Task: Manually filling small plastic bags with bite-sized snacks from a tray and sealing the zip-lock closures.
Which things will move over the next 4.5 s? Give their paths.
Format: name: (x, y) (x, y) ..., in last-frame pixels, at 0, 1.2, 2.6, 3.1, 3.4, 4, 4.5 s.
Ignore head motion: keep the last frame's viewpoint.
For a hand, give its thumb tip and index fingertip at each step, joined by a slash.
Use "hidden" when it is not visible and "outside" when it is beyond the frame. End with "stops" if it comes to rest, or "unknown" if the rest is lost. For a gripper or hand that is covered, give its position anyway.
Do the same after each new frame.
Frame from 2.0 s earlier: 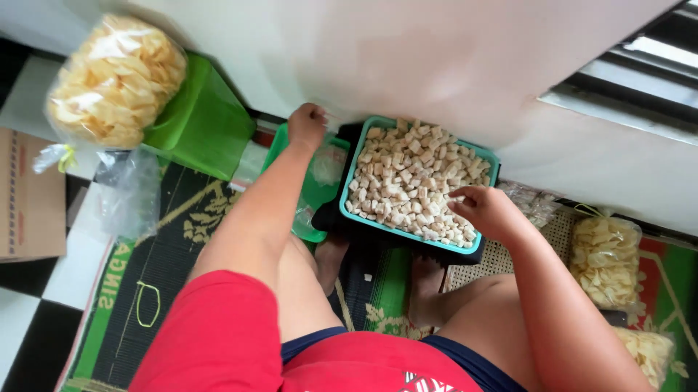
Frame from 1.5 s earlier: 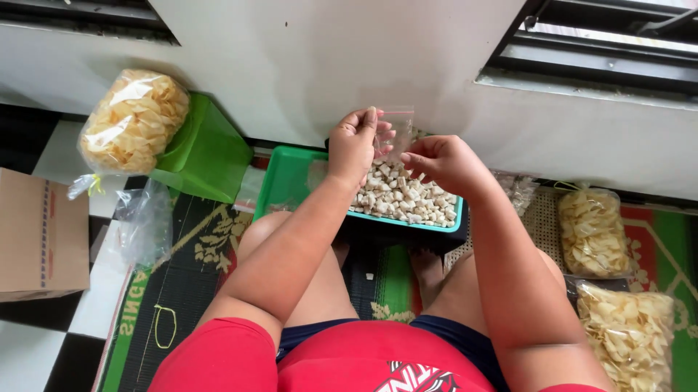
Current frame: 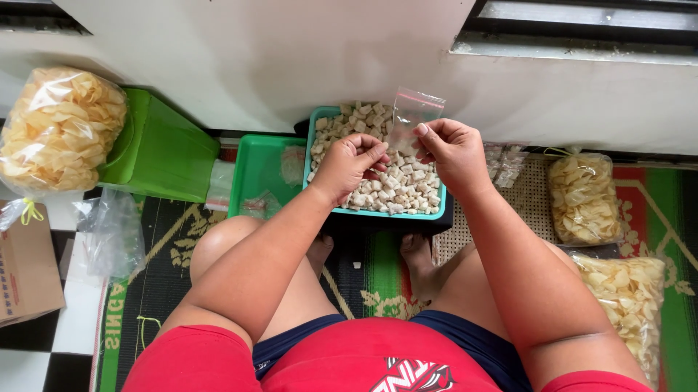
small clear zip-lock bag: (413, 120) (373, 145) (370, 170) (373, 188) (369, 193) (368, 196) (363, 190)
left hand: (385, 145)/(384, 148) (377, 139)/(378, 137) (380, 160)/(377, 154) (380, 178)/(380, 171) (374, 180)/(379, 178) (380, 219)/(361, 186) (370, 204)/(361, 180)
right hand: (420, 127)/(417, 134) (383, 165)/(385, 160) (383, 164)/(382, 157) (382, 181)/(377, 172) (387, 191)/(376, 181) (381, 200)/(365, 184) (382, 201)/(362, 176)

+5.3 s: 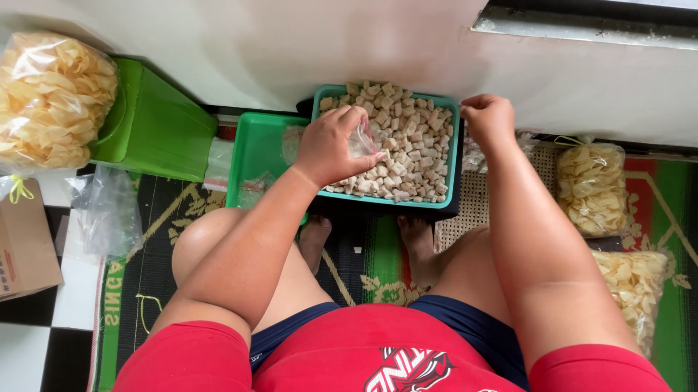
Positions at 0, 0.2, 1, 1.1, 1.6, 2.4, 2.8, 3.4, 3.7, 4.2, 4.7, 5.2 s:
small clear zip-lock bag: (363, 139) (365, 137) (360, 134) (360, 134) (365, 134) (376, 128) (390, 130) (393, 139) (391, 144) (385, 131) (338, 91) (354, 96)
pale bite-sized snack piece: hidden hidden (426, 108) (428, 103) (403, 111) (392, 137) (396, 141) (392, 153) (389, 157) (375, 143) (338, 105) (352, 112)
left hand: (378, 161)/(363, 127) (380, 158)/(365, 124) (376, 154)/(363, 119) (375, 154)/(362, 119) (378, 154)/(363, 119) (389, 144)/(376, 106) (391, 138)/(390, 139) (391, 139)/(389, 143) (393, 142)/(393, 147) (382, 141)/(384, 134) (336, 101)/(334, 97) (350, 109)/(351, 104)
right hand: (459, 111)/(459, 105) (436, 123)/(439, 116) (435, 116)/(435, 110) (434, 112)/(433, 107) (417, 115)/(416, 106) (399, 144)/(397, 135) (408, 144)/(410, 132) (408, 151)/(403, 149) (408, 155)/(398, 157) (403, 139)/(391, 140) (424, 135)/(420, 136) (411, 163)/(416, 169)

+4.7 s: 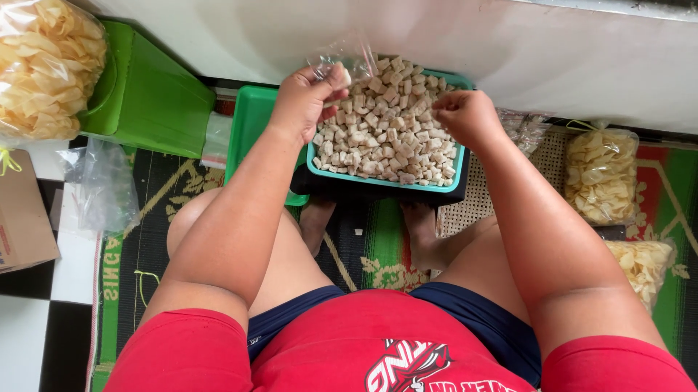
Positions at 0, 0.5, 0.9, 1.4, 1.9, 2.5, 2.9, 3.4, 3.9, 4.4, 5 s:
small clear zip-lock bag: (345, 61) (362, 67) (362, 71) (366, 79) (370, 77) (349, 73) (361, 83) (379, 93) (383, 98) (383, 101) (381, 107)
pale bite-sized snack piece: (344, 76) (359, 85) (351, 88) (356, 93) (362, 91) (341, 87) (351, 96) (368, 104) hidden hidden hidden
pale bite-sized snack piece: hidden hidden hidden hidden hidden (384, 107) (407, 83) (408, 92) (399, 94) (391, 98) (379, 100)
left hand: (342, 72)/(340, 68) (357, 81)/(358, 76) (362, 93)/(360, 79) (368, 99)/(362, 79) (372, 96)/(366, 75) (352, 90)/(347, 68) (363, 102)/(360, 79) (380, 112)/(381, 90) (389, 107)/(387, 96) (390, 105)/(388, 99) (387, 111)/(386, 106)
right hand: (434, 113)/(430, 114) (417, 143)/(423, 149) (422, 123)/(420, 116) (433, 106)/(430, 100) (378, 131)/(386, 127) (392, 108)/(391, 105) (416, 84)/(416, 77) (412, 96)/(414, 89) (407, 94)/(412, 93) (401, 97)/(404, 95) (388, 112)/(392, 105)

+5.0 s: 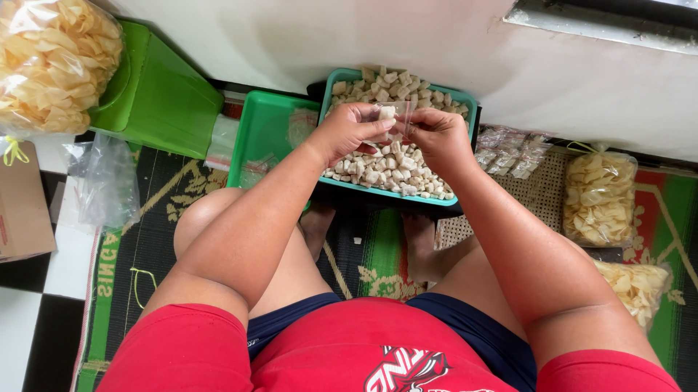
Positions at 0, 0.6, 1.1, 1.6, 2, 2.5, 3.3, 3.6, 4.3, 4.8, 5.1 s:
small clear zip-lock bag: (389, 120) (389, 123) (388, 126) (389, 130) (389, 111) (359, 84) (351, 94) (351, 94) (380, 112) (386, 119) (384, 119)
pale bite-sized snack piece: hidden hidden (376, 138) (374, 140) (375, 121) (353, 98) (342, 107) (343, 107) (369, 122) (375, 128) hidden
pale bite-sized snack piece: (387, 112) (380, 112) (373, 113) (367, 118) (363, 100) (334, 80) (327, 87) (329, 87) (358, 101) (365, 107) (365, 110)
pale bite-sized snack piece: hidden hidden hidden hidden hidden hidden (424, 130) (432, 114) (408, 111) (394, 110) (391, 111)
left hand: (395, 123)/(393, 119) (391, 120)/(390, 117) (393, 123)/(389, 116) (391, 123)/(388, 119) (382, 100)/(383, 98) (351, 78)/(351, 75) (344, 85)/(345, 86) (346, 86)/(348, 87) (378, 100)/(375, 97) (381, 105)/(379, 102) (387, 116)/(382, 107)
right hand: (395, 124)/(400, 118) (403, 125)/(396, 117) (397, 130)/(388, 123) (403, 139)/(393, 139) (413, 121)/(400, 116) (438, 123)/(437, 124) (422, 129)/(433, 133) (429, 116)/(435, 118) (411, 118)/(418, 109) (399, 120)/(406, 113) (397, 121)/(403, 115)

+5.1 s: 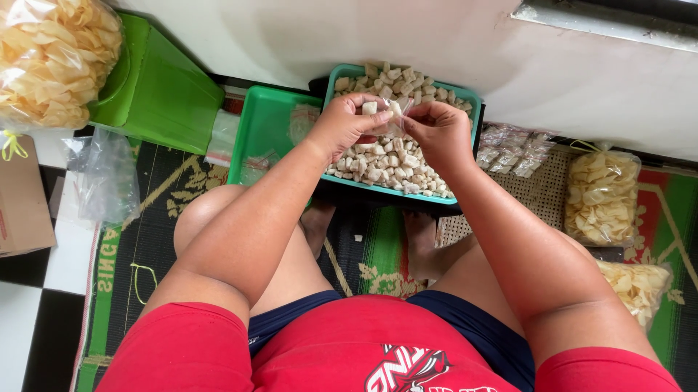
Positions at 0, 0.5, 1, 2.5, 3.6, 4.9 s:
small clear zip-lock bag: (388, 117) (388, 117) (389, 116) (347, 79) (368, 93) (401, 111)
pale bite-sized snack piece: hidden hidden hidden (340, 95) (356, 107) hidden
pale bite-sized snack piece: (369, 108) (369, 109) (368, 107) (323, 76) (343, 87) (378, 99)
pale bite-sized snack piece: (395, 109) (393, 107) (382, 107) (337, 71) (357, 85) (393, 99)
pale bite-sized snack piece: hidden hidden hidden hidden (406, 97) (404, 120)
left hand: (391, 114)/(386, 104) (393, 120)/(386, 105) (392, 114)/(385, 102) (349, 73)/(339, 68) (366, 91)/(361, 83) (400, 106)/(393, 93)
right hand: (401, 119)/(407, 113) (402, 122)/(406, 118) (397, 122)/(395, 119) (392, 133)/(393, 150) (408, 99)/(411, 95) (412, 126)/(414, 114)

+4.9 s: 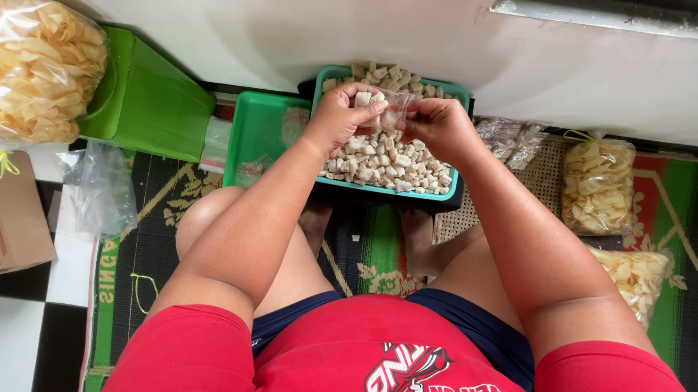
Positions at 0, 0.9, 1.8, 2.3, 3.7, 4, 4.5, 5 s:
small clear zip-lock bag: (386, 110) (379, 109) (340, 76) (337, 82) (381, 103) (380, 102) (373, 101) (365, 101)
pale bite-sized snack piece: (362, 99) (355, 99) (318, 71) (314, 75) (360, 95) (359, 98) (353, 99) (347, 98)
pale bite-sized snack piece: (377, 98) (371, 98) (334, 66) (330, 70) (374, 93) (374, 96) (367, 95) (361, 93)
pale bite-sized snack piece: (389, 119) (379, 120) (349, 87) (344, 93) (385, 114) hidden hidden hidden
pale bite-sized snack piece: hidden hidden hidden hidden (397, 96) (397, 93) (385, 88) (377, 89)
left hand: (385, 105)/(378, 93) (380, 102)/(372, 92) (340, 70)/(337, 61) (337, 75)/(333, 68) (384, 99)/(380, 84) (384, 109)/(374, 85) (383, 101)/(372, 84) (380, 95)/(367, 85)
right hand: (397, 125)/(399, 113) (391, 125)/(387, 113) (388, 115)/(381, 128) (376, 114)/(377, 118) (401, 100)/(406, 96) (396, 93)/(401, 92) (389, 96)/(393, 93) (381, 106)/(389, 91)

